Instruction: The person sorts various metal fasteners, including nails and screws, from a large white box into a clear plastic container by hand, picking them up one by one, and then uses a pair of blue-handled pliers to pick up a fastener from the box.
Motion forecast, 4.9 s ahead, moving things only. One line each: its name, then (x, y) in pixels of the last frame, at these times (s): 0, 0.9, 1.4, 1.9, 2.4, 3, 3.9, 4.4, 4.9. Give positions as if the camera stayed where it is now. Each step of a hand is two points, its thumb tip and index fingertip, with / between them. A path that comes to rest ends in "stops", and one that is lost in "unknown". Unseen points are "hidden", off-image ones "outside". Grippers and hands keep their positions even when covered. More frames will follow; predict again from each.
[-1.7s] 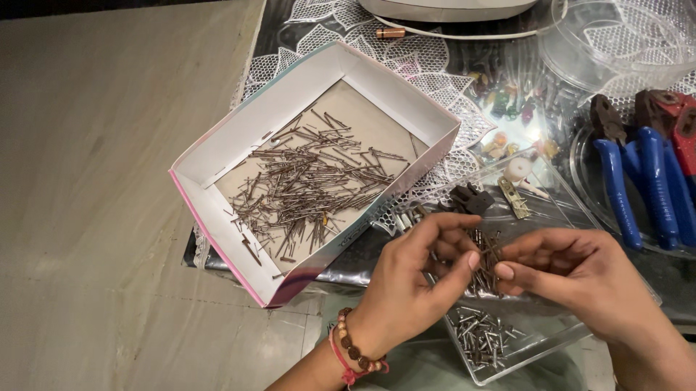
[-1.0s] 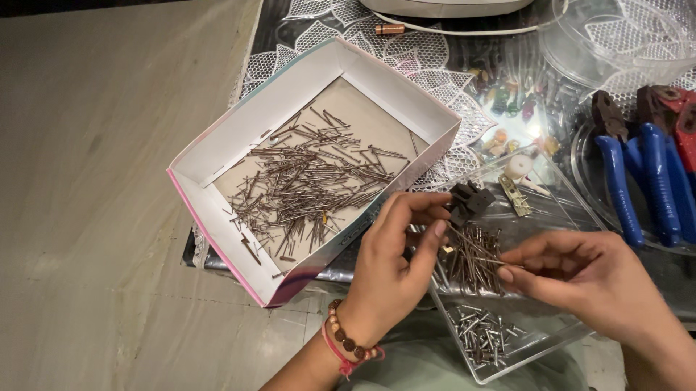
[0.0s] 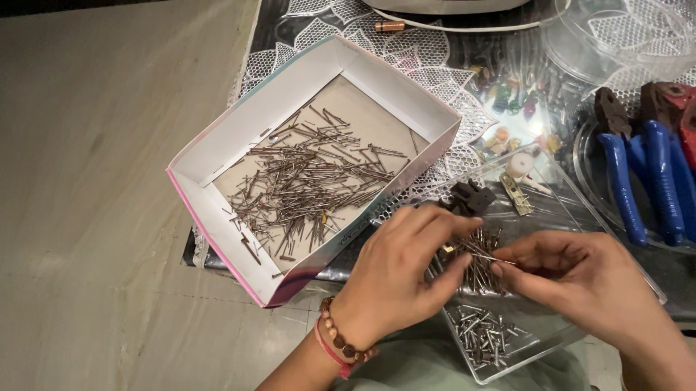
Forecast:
small bunch of long nails: (487, 256) (467, 264) hidden hidden hidden hidden hidden hidden hidden
few thin metal nails: hidden hidden hidden hidden hidden (330, 160) (412, 226) (461, 259) (466, 263)
left hand: (463, 259)/(474, 224) (444, 253)/(451, 227) (326, 216)/(320, 189) (308, 220)/(300, 194) (305, 220)/(299, 195) (305, 220)/(301, 198) (312, 226)/(306, 199) (435, 283)/(443, 262) (446, 282)/(451, 257)
right hand: (504, 272)/(500, 262) (506, 268)/(502, 253) (418, 186)/(413, 166) (382, 146)/(379, 142) (371, 160)/(399, 156) (354, 169)/(355, 163) (452, 223)/(453, 209) (499, 274)/(501, 266) (492, 275)/(497, 260)

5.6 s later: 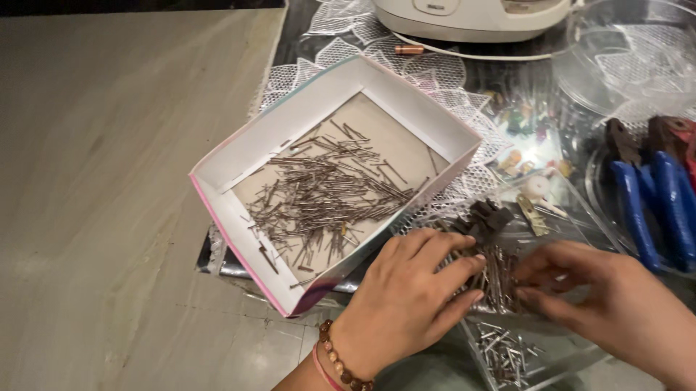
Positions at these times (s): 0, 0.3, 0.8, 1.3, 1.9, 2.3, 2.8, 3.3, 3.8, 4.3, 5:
small bunch of brown nails: hidden hidden hidden hidden hidden hidden hidden hidden hidden (373, 197) (348, 211)
left hand: (476, 297)/(478, 261) (393, 248)/(391, 220) (313, 227)/(320, 203) (320, 235)/(329, 224) (329, 237)/(340, 229) (404, 277)/(399, 260) (510, 343)/(504, 330) (499, 357)/(493, 341) (406, 262)/(388, 244) (372, 250)/(351, 232) (327, 230)/(313, 220)
right hand: (520, 299)/(522, 281) (522, 262)/(522, 242) (365, 223)/(370, 205) (354, 220)/(359, 204) (428, 243)/(436, 227) (581, 319)/(583, 296) (534, 370)/(525, 338) (538, 366)/(534, 339) (447, 232)/(439, 205) (372, 214)/(360, 188) (359, 219)/(356, 207)

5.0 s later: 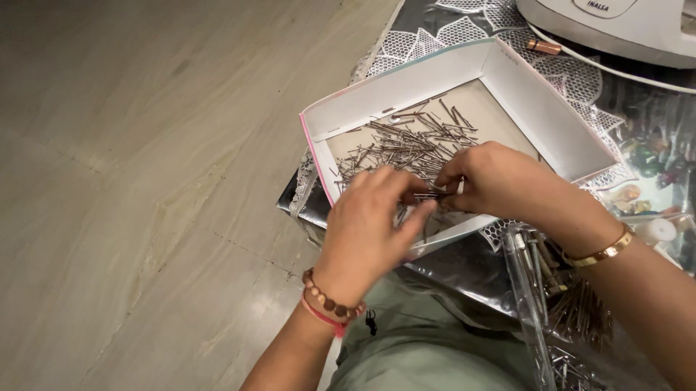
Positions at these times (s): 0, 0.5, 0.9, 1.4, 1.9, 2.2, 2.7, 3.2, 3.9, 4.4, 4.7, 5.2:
small bunch of brown nails: (437, 193) (434, 195) (445, 192) (450, 184) (443, 191) (458, 182) (539, 184) (589, 295) (598, 308) hidden hidden hidden
left hand: (433, 204)/(417, 191) (419, 205)/(407, 191) (421, 204)/(416, 185) (421, 206)/(411, 183) (425, 202)/(413, 195) (419, 194)/(407, 193) (427, 194)/(421, 188) (617, 317)/(577, 304) (627, 300)/(557, 294) (493, 218)/(458, 219) (463, 201)/(438, 195) (469, 207)/(447, 198)
right hand: (447, 205)/(446, 192) (445, 208)/(441, 193) (449, 207)/(445, 190) (461, 195)/(453, 184) (447, 205)/(445, 183) (458, 195)/(457, 180) (564, 199)/(569, 183) (602, 311)/(602, 289) (620, 327)/(621, 307) (559, 232)/(560, 199) (468, 195)/(488, 173) (467, 189)/(466, 180)

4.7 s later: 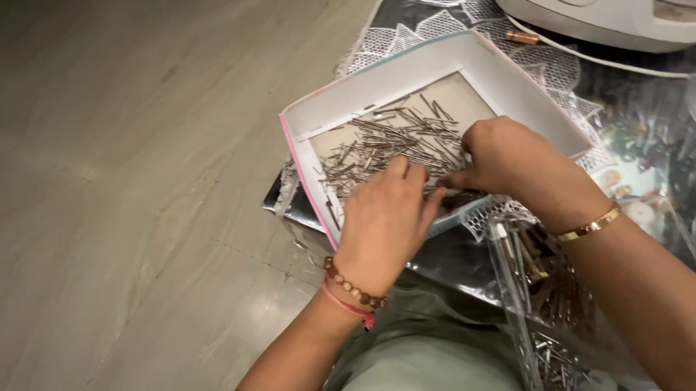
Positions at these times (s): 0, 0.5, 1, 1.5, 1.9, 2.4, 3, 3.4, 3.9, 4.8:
small bunch of long nails: hidden (435, 172) (442, 161) (463, 151) (464, 151) (525, 146) (579, 293) (594, 299) (595, 299) hidden
left hand: (440, 191)/(415, 186) (445, 195)/(424, 188) (446, 198)/(422, 191) (460, 205)/(435, 198) (461, 194)/(445, 194) (455, 191)/(444, 184) (576, 305)/(566, 286) (571, 310)/(555, 292) (567, 313)/(552, 286) (401, 196)/(385, 185)
right hand: (450, 184)/(469, 161) (448, 179)/(448, 169) (454, 168)/(458, 158) (469, 147)/(466, 143) (464, 140)/(462, 136) (529, 148)/(523, 144) (578, 301)/(578, 288) (594, 304)/(589, 280) (595, 309)/(593, 290) (444, 163)/(436, 152)

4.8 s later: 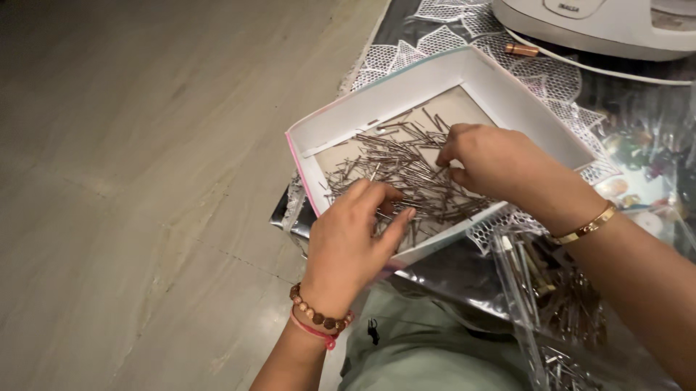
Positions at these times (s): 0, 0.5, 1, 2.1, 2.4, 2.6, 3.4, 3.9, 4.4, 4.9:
few thin metal nails: hidden hidden hidden hidden hidden hidden (600, 300) (619, 315) (620, 318) hidden
left hand: (411, 213)/(395, 202) (392, 175)/(384, 165) (394, 175)/(385, 169) (428, 190)/(424, 183) (428, 188)/(423, 188) (431, 188)/(428, 191) (589, 311)/(580, 301) (610, 318)/(594, 292) (598, 323)/(599, 295) (613, 336)/(606, 304)
right hand: (452, 176)/(444, 165) (447, 165)/(457, 161) (470, 184)/(475, 171) (473, 181)/(475, 167) (560, 208)/(566, 199) (613, 257)/(620, 250) (601, 328)/(604, 318) (609, 334)/(609, 326) (610, 334)/(617, 323) (608, 333)/(614, 328)

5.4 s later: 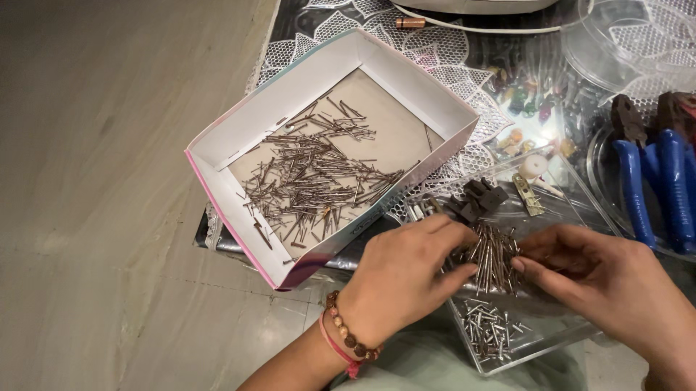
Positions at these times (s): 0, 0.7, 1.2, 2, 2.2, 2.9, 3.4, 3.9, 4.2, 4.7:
long steel nail: hidden hidden hidden hidden hidden (326, 154) (341, 144) (328, 133) (327, 133) (411, 161)
left hand: (473, 273)/(469, 245) (331, 157)/(319, 134) (310, 165)/(303, 144) (307, 168)/(291, 153) (306, 167)/(291, 155) (306, 168)/(298, 163) (304, 144)/(298, 140) (325, 151)/(325, 145) (323, 156)/(325, 151) (327, 183)/(331, 171)
right hand: (526, 268)/(524, 255) (428, 176)/(429, 156) (340, 153)/(344, 122) (335, 165)/(336, 148) (342, 158)/(343, 146) (336, 159)/(344, 151) (356, 154)/(361, 149) (345, 134)/(345, 129) (343, 140)/(344, 129) (438, 173)/(441, 167)

